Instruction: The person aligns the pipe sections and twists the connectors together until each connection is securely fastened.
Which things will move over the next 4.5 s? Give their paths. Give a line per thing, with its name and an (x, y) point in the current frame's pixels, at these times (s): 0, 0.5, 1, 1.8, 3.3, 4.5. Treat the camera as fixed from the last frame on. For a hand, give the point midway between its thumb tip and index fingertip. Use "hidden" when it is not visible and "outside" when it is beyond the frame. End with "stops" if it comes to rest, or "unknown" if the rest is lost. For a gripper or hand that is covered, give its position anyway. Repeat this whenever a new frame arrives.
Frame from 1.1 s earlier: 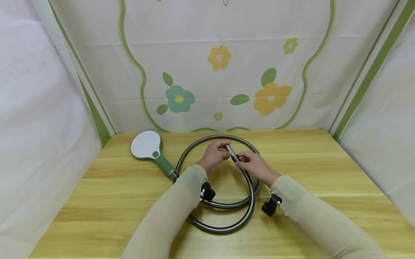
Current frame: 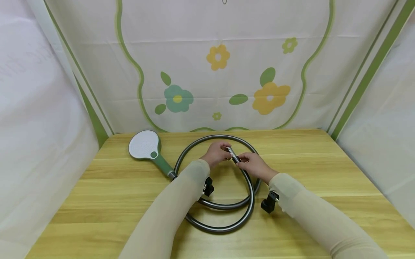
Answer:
right hand: (237, 162) (237, 164) (237, 165) (238, 167) (239, 167) (245, 163)

